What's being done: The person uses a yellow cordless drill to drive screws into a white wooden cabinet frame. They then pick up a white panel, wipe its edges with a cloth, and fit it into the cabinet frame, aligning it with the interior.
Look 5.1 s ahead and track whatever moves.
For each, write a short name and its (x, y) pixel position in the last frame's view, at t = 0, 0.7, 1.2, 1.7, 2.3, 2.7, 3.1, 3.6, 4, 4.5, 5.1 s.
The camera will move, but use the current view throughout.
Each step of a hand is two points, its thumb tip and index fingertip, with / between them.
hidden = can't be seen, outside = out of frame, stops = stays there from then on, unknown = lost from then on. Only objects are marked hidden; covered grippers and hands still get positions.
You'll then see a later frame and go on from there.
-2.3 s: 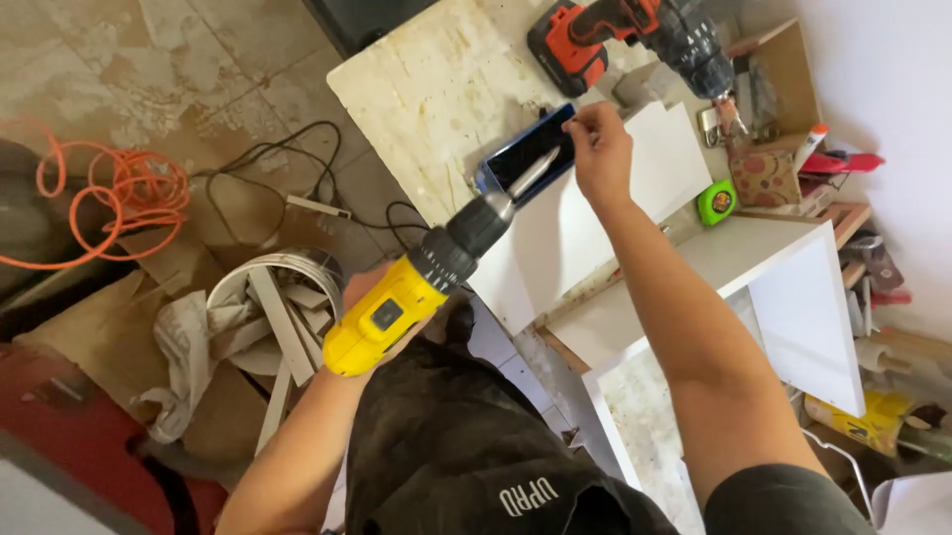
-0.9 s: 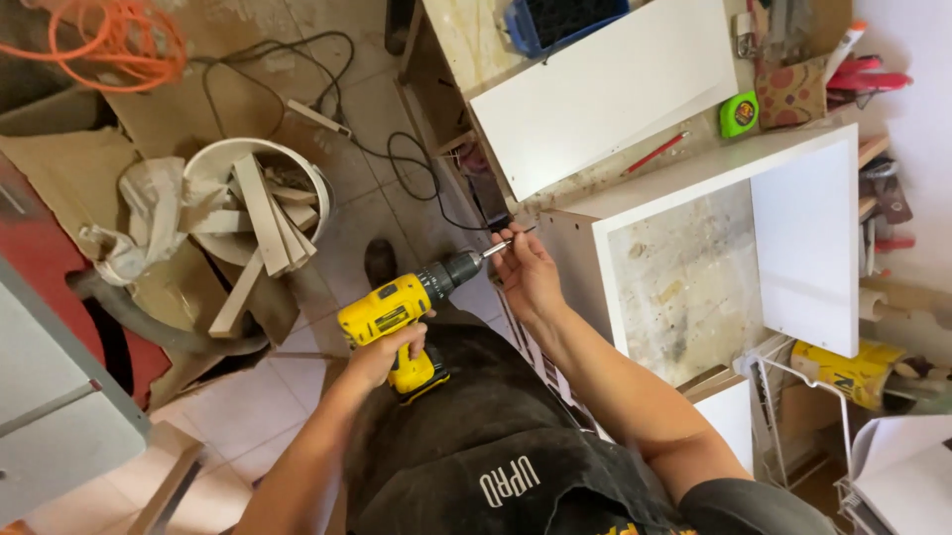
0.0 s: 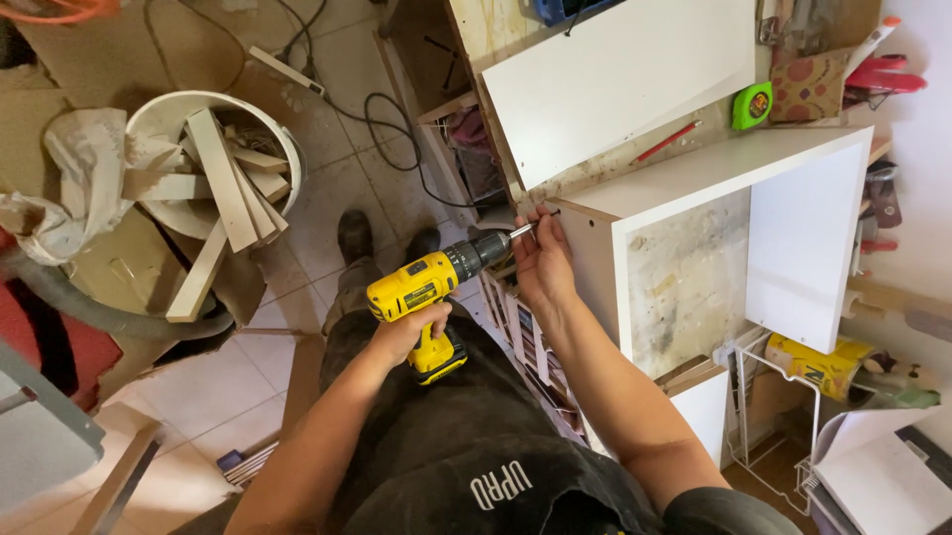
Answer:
yellow cordless drill: (422, 288) (420, 279) (418, 278) (417, 279) (422, 283) (422, 287) (421, 287) (430, 273) (438, 263) (441, 258) (437, 270)
left hand: (456, 302)/(429, 335) (456, 295)/(430, 331) (455, 294)/(432, 329) (452, 294)/(428, 329) (457, 295)/(436, 329) (458, 299)/(438, 330) (458, 299)/(438, 329) (470, 286)/(447, 321) (475, 278)/(454, 314) (478, 276)/(454, 313) (475, 291)/(449, 329)
right hand: (547, 217)/(540, 208) (644, 212)/(631, 207) (641, 217)/(637, 217) (632, 209)/(636, 215) (633, 207)/(637, 214) (633, 208)/(636, 215) (633, 205)/(638, 214) (632, 208)/(637, 215) (629, 209)/(635, 213) (628, 210)/(634, 216) (633, 225)/(621, 224)

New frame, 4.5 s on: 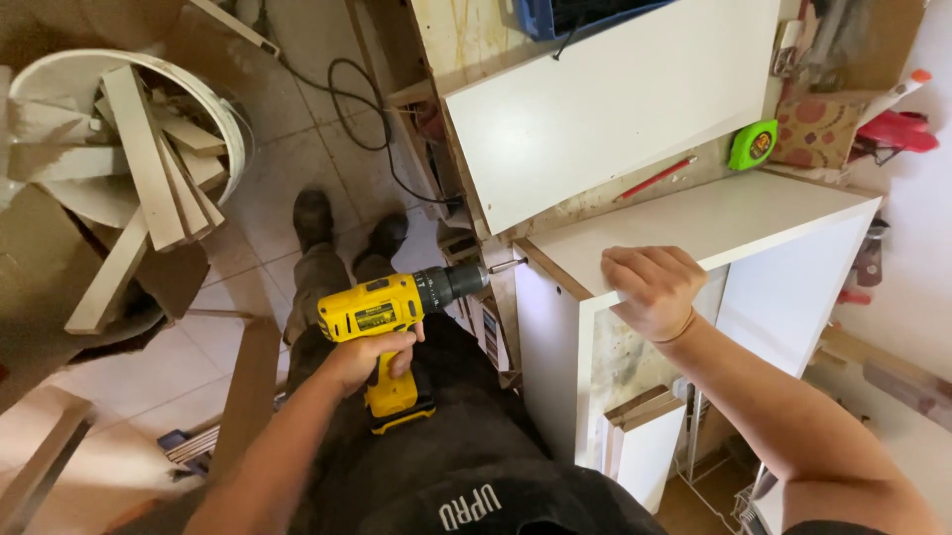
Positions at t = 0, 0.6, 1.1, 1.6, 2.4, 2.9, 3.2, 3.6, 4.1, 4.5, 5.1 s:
yellow cordless drill: (381, 309) (372, 334) (390, 384) (394, 363) (390, 351) (390, 361) (383, 363) (381, 368) (377, 371) (392, 374) (404, 370)
white three-sided cabinet frame: (696, 273) (730, 286) (771, 292) (735, 290) (731, 282) (734, 281) (736, 282) (727, 280) stops
left hand: (423, 332)/(392, 376) (416, 358)/(382, 404) (429, 409)/(408, 437) (429, 391)/(407, 417) (430, 375)/(399, 405) (437, 380)/(404, 413) (431, 383)/(402, 414) (430, 393)/(407, 413) (417, 385)/(414, 415) (438, 386)/(418, 430) (452, 380)/(428, 427)
right hand: (601, 262)/(607, 269) (603, 292)/(590, 292) (604, 303)/(598, 297) (598, 300)/(591, 295) (598, 295)/(589, 295) (599, 299)/(589, 299) (601, 296)/(587, 300) (597, 295)/(588, 292) (593, 279)/(588, 267) (604, 273)/(586, 269) (608, 277)/(588, 272)

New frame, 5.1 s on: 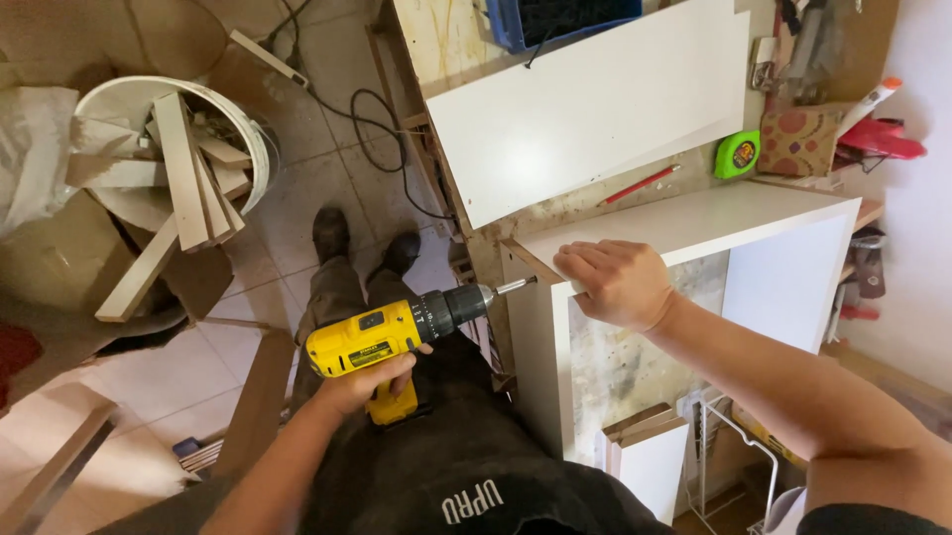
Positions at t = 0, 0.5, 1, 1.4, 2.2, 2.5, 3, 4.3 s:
yellow cordless drill: (373, 340) (370, 335) (368, 336) (365, 331) (371, 333) (380, 333) (310, 351) outside
white three-sided cabinet frame: (692, 267) (690, 264) (689, 263) (690, 261) (690, 262) (697, 264) (753, 277) (670, 275)
left hand: (419, 352)/(393, 397) (417, 358)/(390, 394) (407, 360)/(399, 386) (411, 351)/(388, 387) (410, 348)/(395, 387) (421, 353)/(404, 393) (343, 347)/(351, 330) outside
right hand: (580, 268)/(561, 264) (567, 284)/(558, 282) (562, 286)/(557, 281) (563, 282)/(557, 281) (565, 282)/(556, 282) (564, 284)/(562, 280) (566, 288)/(570, 274) (517, 335)/(539, 325)

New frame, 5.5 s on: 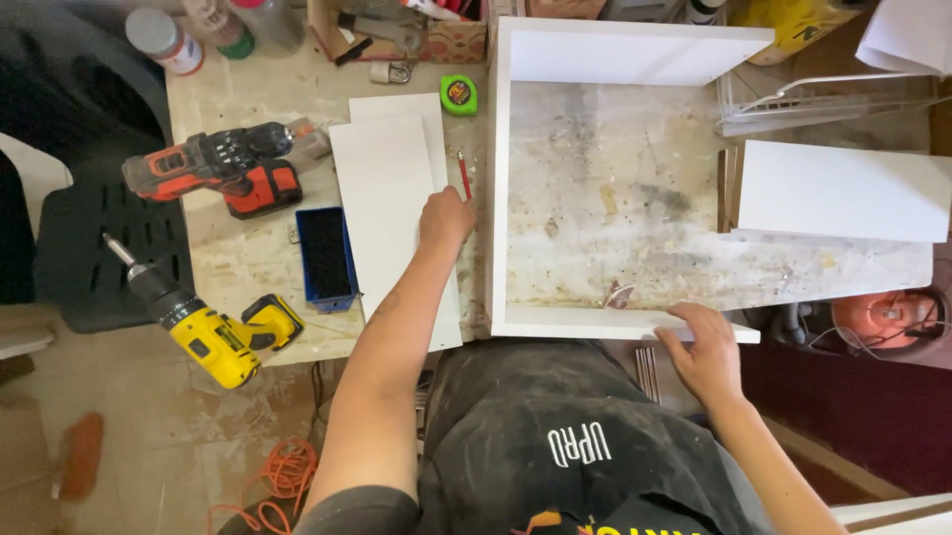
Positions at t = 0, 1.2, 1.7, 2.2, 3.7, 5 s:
white three-sided cabinet frame: (521, 178) (488, 176) (507, 173) (574, 164) (501, 175) (574, 113)
red pencil: (464, 177) (392, 197) stops
left hand: (470, 205)/(457, 207) (515, 181)/(481, 187) (530, 204)/(488, 200) (598, 264)/(581, 258) (531, 323)/(532, 329) (462, 215)/(455, 213)
right hand: (656, 330)/(669, 311) (732, 307)/(710, 317) (789, 293)/(758, 303) (812, 242)/(816, 146) (732, 45)/(771, 37) (831, 215)/(855, 222)

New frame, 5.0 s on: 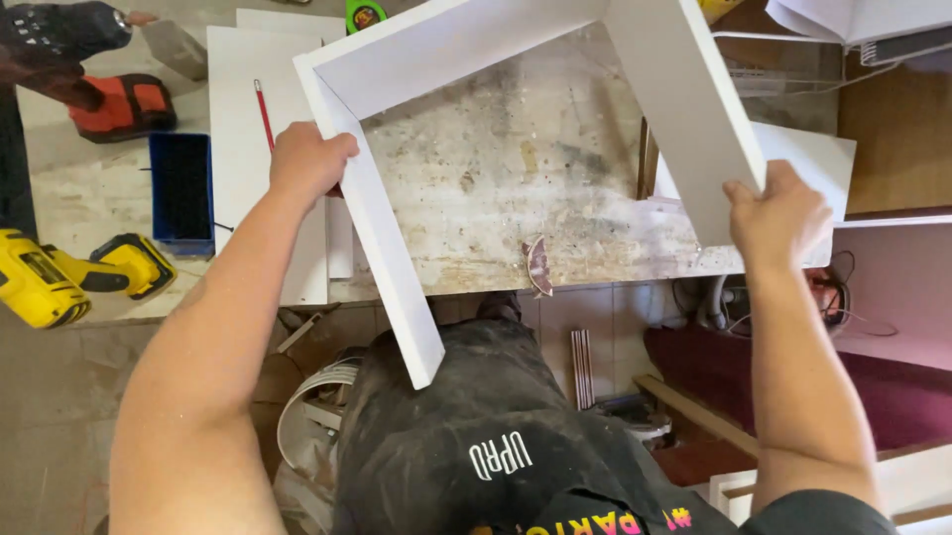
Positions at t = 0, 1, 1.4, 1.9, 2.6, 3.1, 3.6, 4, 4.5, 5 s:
white three-sided cabinet frame: (491, 59) (511, 39) (517, 25) (513, 17) stops
white rectangular panel: (773, 171) (773, 171) (773, 171) (742, 169) (790, 171) (819, 193) (619, 238) (553, 246) (546, 236) (552, 255)
left hand: (348, 151)/(344, 151) (362, 57)/(341, 51) (366, 73)/(337, 48) (675, 206)/(668, 188) (773, 113)/(683, 133) (701, 129)/(640, 129) (435, 215)/(403, 205) (582, 231)/(565, 153) (161, 187)/(280, 163) (150, 216)/(263, 182)
right hand: (733, 182)/(755, 190) (657, 210)/(673, 208) (713, 203)/(715, 199) (810, 203)/(857, 197) (865, 205)/(859, 211) (890, 244)/(902, 248) (739, 256)/(742, 239) (697, 289)/(697, 247) (729, 228)/(708, 233) (755, 247)/(713, 239)

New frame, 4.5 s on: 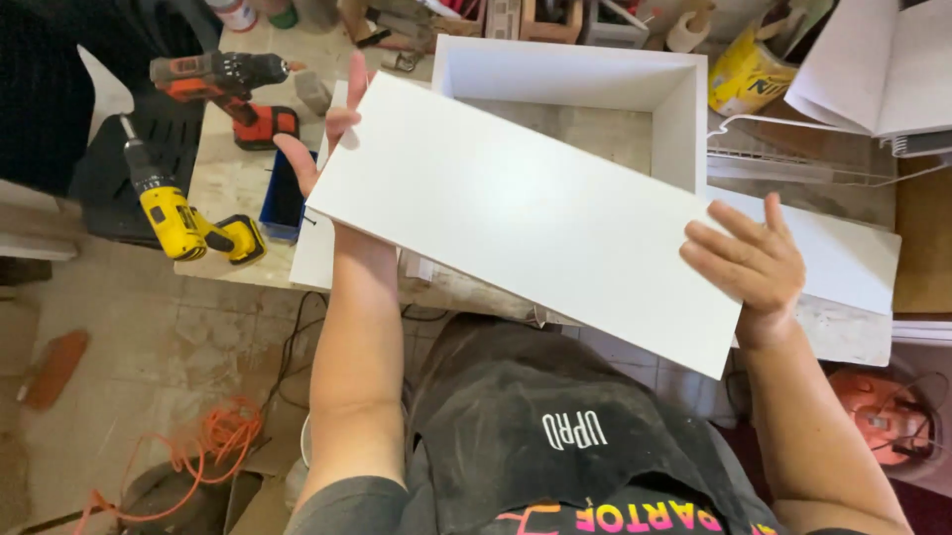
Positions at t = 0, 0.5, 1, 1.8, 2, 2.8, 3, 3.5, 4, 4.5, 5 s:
white rectangular panel: (535, 220) (536, 231) (520, 213) (532, 220) (544, 239) (574, 234) (583, 234) (579, 236) (578, 241) (627, 229) (591, 306)
left hand: (279, 140)/(354, 131) (268, 155)/(339, 137) (281, 156)/(341, 135) (308, 162)/(363, 109) (316, 167)/(379, 121) (379, 188)/(429, 192) (380, 192)/(432, 194) (375, 188)/(433, 194) (361, 194)/(430, 191) (464, 268)/(479, 262) (480, 373)/(473, 360)
right hand: (701, 244)/(682, 246) (717, 257)/(686, 252) (692, 246)/(675, 243) (689, 255)/(679, 246) (688, 278)/(682, 262) (741, 259)/(704, 264) (755, 259)/(709, 263) (752, 258)/(713, 261) (735, 283)/(714, 271) (767, 301)/(760, 277) (720, 312)/(716, 297)

